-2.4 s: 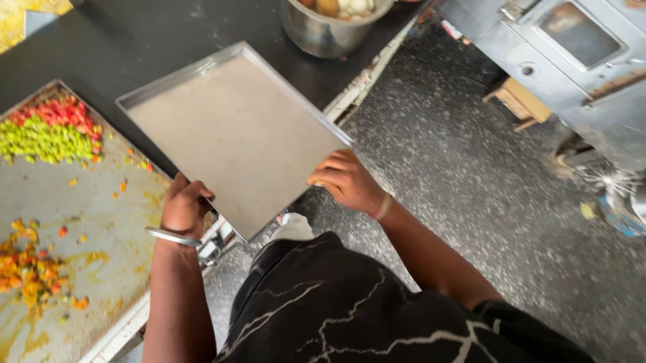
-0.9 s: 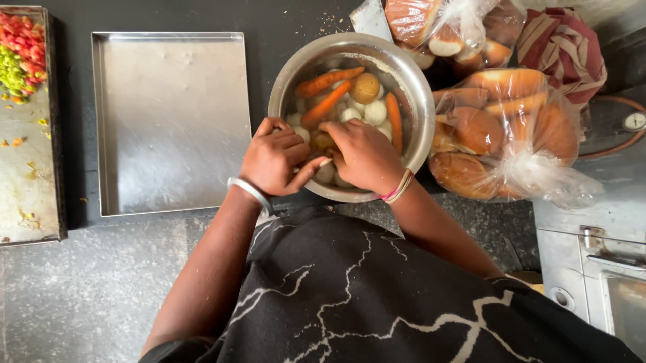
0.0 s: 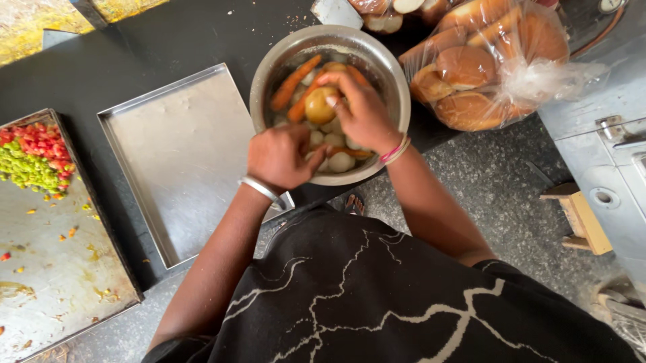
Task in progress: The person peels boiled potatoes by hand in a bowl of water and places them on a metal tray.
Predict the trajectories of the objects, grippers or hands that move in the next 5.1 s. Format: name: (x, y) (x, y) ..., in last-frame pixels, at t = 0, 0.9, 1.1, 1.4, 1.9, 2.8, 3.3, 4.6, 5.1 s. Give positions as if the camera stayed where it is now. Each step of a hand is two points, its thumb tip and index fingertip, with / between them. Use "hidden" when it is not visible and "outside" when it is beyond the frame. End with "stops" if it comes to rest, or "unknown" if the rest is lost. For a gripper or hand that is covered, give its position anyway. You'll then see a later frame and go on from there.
boiled potato: (320, 105) (298, 98) (296, 101) (297, 106) (305, 106) (300, 104) (304, 99) (297, 102) (299, 97)
round steel bowl of vegetables and eggs: (330, 105) (304, 110) stops
left hand: (327, 153)/(303, 154) (305, 119)/(292, 69) (301, 125)/(292, 74) (306, 127)/(292, 83) (310, 132)/(309, 83) (310, 123)/(297, 90) (308, 123)/(301, 83) (302, 116)/(299, 81) (294, 116)/(301, 80)
right hand: (326, 95)/(322, 80) (314, 102)/(309, 87) (311, 107)/(308, 96) (313, 108)/(312, 101) (341, 69)/(345, 63) (315, 99)/(311, 94) (330, 78)/(327, 72) (311, 98)/(307, 86) (329, 85)/(316, 80)

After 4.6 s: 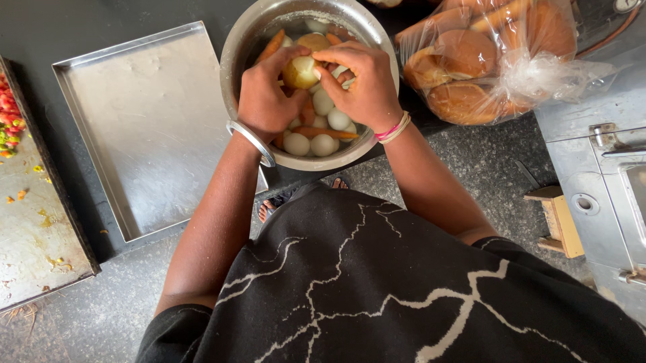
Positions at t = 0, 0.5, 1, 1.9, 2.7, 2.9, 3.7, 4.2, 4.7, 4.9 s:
left hand: (305, 88)/(304, 48) (297, 87)/(307, 47) (296, 83)/(300, 44) (315, 91)/(303, 49) (291, 49)/(316, 84) (289, 46)/(314, 72) (294, 48)/(312, 54) (293, 48)/(311, 53) (295, 49)/(312, 54) (291, 54)/(303, 42)
right hand: (317, 69)/(314, 54) (337, 55)/(324, 48) (325, 64)/(319, 54) (334, 58)/(328, 53) (323, 70)/(319, 54) (319, 76)/(318, 61) (330, 67)/(319, 58) (317, 79)/(309, 59) (353, 47)/(349, 36) (344, 54)/(340, 48)

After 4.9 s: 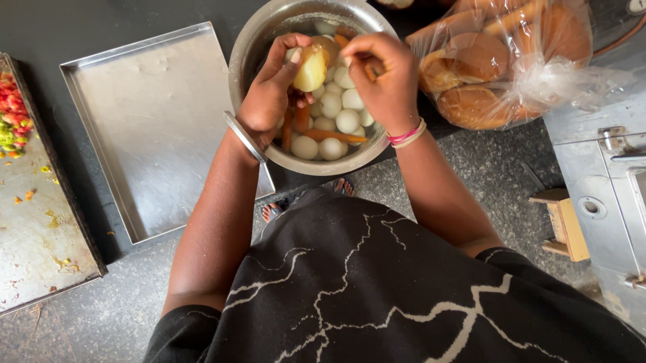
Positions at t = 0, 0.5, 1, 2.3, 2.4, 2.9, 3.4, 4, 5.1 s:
boiled potato: (310, 70) (304, 75) (312, 79) (316, 78) (315, 78) (313, 81) (313, 78) (315, 86) (308, 82)
left hand: (298, 57)/(310, 44) (321, 97)/(314, 47) (322, 108)/(317, 59) (325, 103)/(315, 51) (325, 103)/(315, 49) (321, 104)/(315, 52) (321, 104)/(312, 50) (323, 112)/(322, 60) (315, 101)/(317, 53)
right hand: (351, 57)/(347, 51) (325, 83)/(319, 70) (329, 79)/(328, 75) (340, 64)/(344, 54) (332, 68)/(332, 61) (325, 79)/(330, 66) (332, 70)/(330, 60) (346, 56)/(347, 49) (343, 64)/(342, 55)

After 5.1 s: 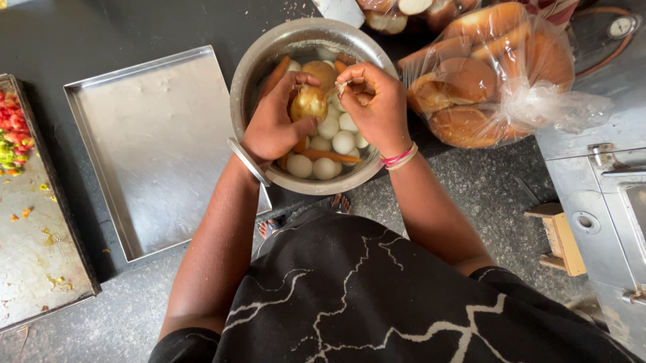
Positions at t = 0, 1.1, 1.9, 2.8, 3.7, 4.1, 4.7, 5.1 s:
left hand: (316, 122)/(317, 78) (322, 133)/(321, 86) (321, 136)/(316, 82) (320, 127)/(315, 87) (326, 133)/(314, 92) (327, 136)/(325, 96) (322, 117)/(301, 71) (319, 122)/(312, 79)
right hand: (342, 88)/(341, 79) (345, 86)/(345, 79) (349, 88)/(344, 78) (325, 108)/(319, 92) (321, 107)/(317, 90) (347, 81)/(347, 69) (324, 104)/(322, 84) (328, 97)/(327, 93)

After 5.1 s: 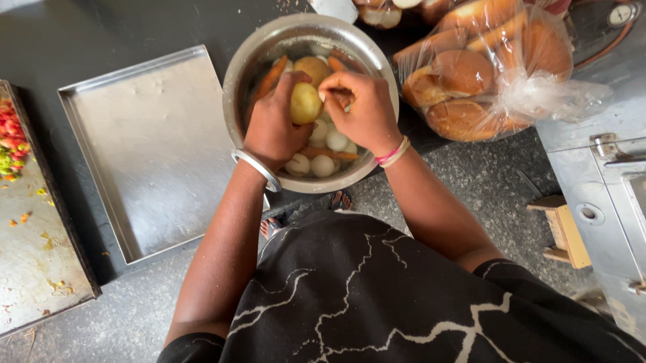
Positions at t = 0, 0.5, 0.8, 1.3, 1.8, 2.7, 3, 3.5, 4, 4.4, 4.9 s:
boiled potato: (305, 103) (296, 95) (301, 102) (292, 92) (305, 94) (302, 107) (301, 102) (299, 106) (297, 105) (301, 113) (299, 116)
left hand: (315, 119)/(306, 76) (314, 113)/(290, 67) (315, 127)/(301, 78) (294, 78)/(294, 69) (302, 79)/(307, 80) (311, 91)/(308, 85) (321, 128)/(307, 81) (301, 87)/(306, 80) (287, 79)/(305, 74) (297, 81)/(322, 100) (292, 75)/(321, 95)
right hand: (323, 93)/(321, 89) (313, 103)/(315, 84) (326, 95)/(327, 87) (323, 110)/(314, 79) (322, 100)/(321, 78) (342, 85)/(336, 75) (330, 93)/(322, 86) (319, 109)/(317, 100) (311, 117)/(306, 96) (334, 87)/(331, 77) (315, 115)/(304, 97)

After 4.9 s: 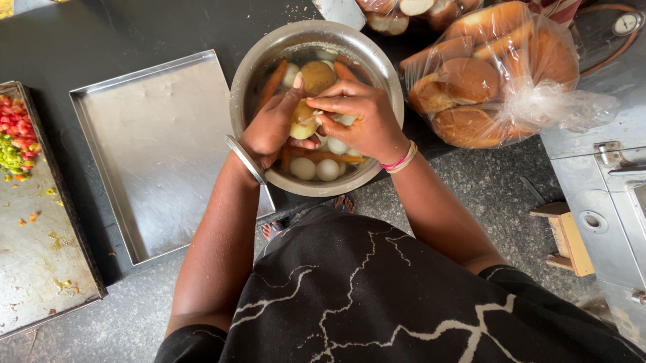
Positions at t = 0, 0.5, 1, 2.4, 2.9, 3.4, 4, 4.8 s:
boiled potato: (304, 119) (307, 113) (306, 113) (305, 113) (306, 112) (306, 117) (308, 107) (306, 106)
left hand: (297, 79)/(325, 99) (299, 79)/(317, 86) (299, 81)/(314, 82) (304, 86)/(311, 88) (305, 82)/(312, 86) (308, 88)/(317, 89) (318, 133)/(318, 88) (320, 127)/(311, 92)
right hand: (319, 119)/(309, 100) (326, 110)/(315, 95) (321, 107)/(313, 97) (318, 122)/(313, 96) (318, 118)/(313, 94) (326, 110)/(319, 99) (336, 103)/(323, 86) (340, 110)/(324, 81)

